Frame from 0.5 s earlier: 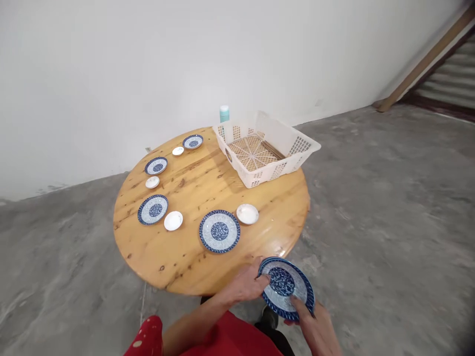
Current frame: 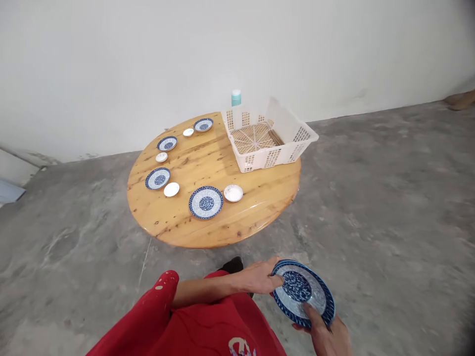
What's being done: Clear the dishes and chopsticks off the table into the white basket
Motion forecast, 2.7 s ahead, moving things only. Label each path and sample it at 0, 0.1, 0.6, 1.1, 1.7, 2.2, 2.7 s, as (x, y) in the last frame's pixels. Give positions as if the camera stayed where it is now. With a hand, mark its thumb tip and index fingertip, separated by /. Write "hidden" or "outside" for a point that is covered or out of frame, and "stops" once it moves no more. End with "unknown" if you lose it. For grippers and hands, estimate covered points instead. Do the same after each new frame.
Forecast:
stack of blue patterned bowls: (301, 293) (301, 282) (307, 189) (282, 114) (263, 141) (260, 150) (260, 151)
left hand: (284, 281)/(287, 264) (285, 272)/(286, 257) (297, 184)/(283, 185) (272, 114)/(276, 124) (257, 140)/(259, 144) (255, 150)/(255, 154) (255, 151)/(255, 154)
right hand: (304, 297)/(304, 299) (304, 287)/(304, 289) (309, 195)/(313, 203) (286, 126)/(283, 125) (268, 145)/(266, 146) (265, 154)/(264, 153) (265, 154)/(264, 154)

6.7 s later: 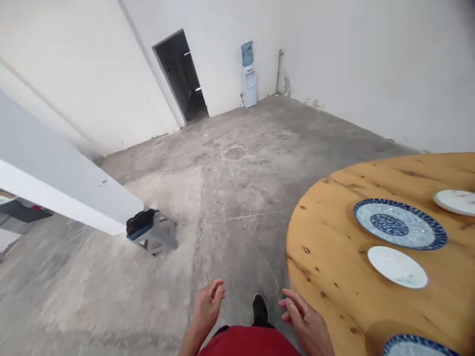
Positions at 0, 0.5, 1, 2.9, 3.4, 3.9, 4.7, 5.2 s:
left hand: (221, 285)/(226, 285) (215, 227)/(219, 231) (242, 172)/(245, 176) (364, 124)/(361, 131) (419, 128)/(413, 136) outside outside outside
right hand: (285, 299)/(280, 291) (271, 226)/(269, 227) (262, 184)/(263, 189) unknown

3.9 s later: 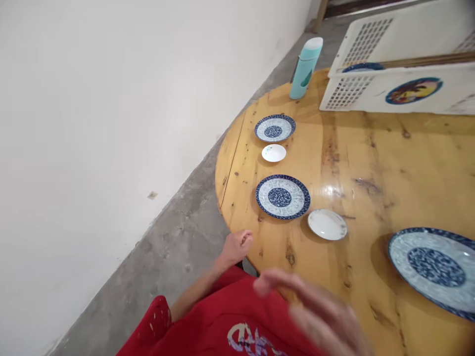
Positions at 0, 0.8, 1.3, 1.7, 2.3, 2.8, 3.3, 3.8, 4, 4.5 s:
blue patterned plate: (275, 129) (275, 129) (275, 129) (275, 129) (278, 118) (287, 171) (283, 193) (283, 196) (284, 195) (283, 191)
left hand: (250, 238)/(254, 237) (241, 178)/(244, 182) (238, 150)/(240, 153) (257, 129)/(255, 134) (259, 124)/(260, 126) (263, 160)/(260, 164) (265, 176)/(258, 180) (267, 177)/(259, 179) (266, 177)/(258, 177) (274, 173)/(267, 175)
right hand: (283, 273)/(273, 262) (261, 225)/(261, 230) (256, 224)/(257, 229) (245, 210)/(247, 217) (250, 213)/(251, 220) (295, 191)/(291, 196) (283, 210)/(277, 217) (283, 214)/(277, 223) (282, 214)/(277, 224) (286, 201)/(280, 209)

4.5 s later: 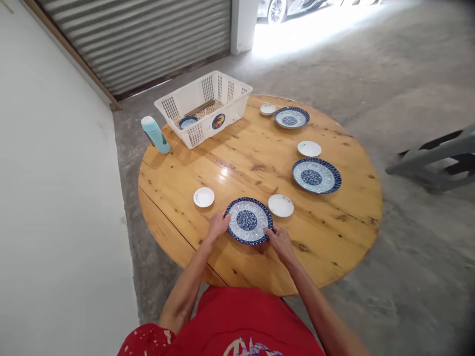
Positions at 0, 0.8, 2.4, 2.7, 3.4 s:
blue patterned plate: (248, 221) (322, 274) (356, 177) (338, 174) (323, 175)
left hand: (228, 215)/(227, 223) (288, 254)/(284, 262) (331, 184)/(323, 185) (316, 181)/(312, 184) (309, 184)/(303, 187)
right hand: (264, 227)/(265, 235) (357, 298)/(346, 301) unknown

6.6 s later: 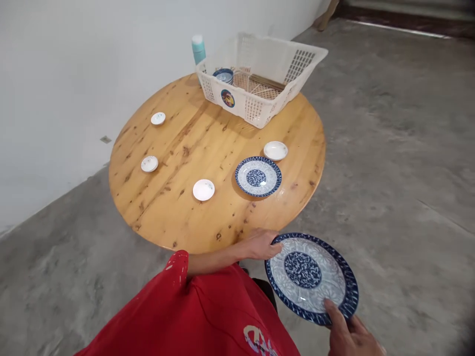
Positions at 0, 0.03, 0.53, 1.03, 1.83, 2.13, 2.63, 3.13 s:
blue patterned plate: (310, 277) (308, 270) (278, 188) (266, 177) (260, 177) stops
left hand: (282, 245)/(277, 248) (281, 241)/(277, 243) (253, 188)/(253, 192) (246, 184)/(244, 186) (240, 181)/(237, 182) (240, 182)/(237, 183) (244, 179)/(243, 184) (242, 182)/(245, 185)
right hand: (330, 292)/(326, 306) (330, 292)/(326, 306) (298, 188)/(300, 196) (282, 173)/(291, 179) (276, 170)/(281, 173) unknown

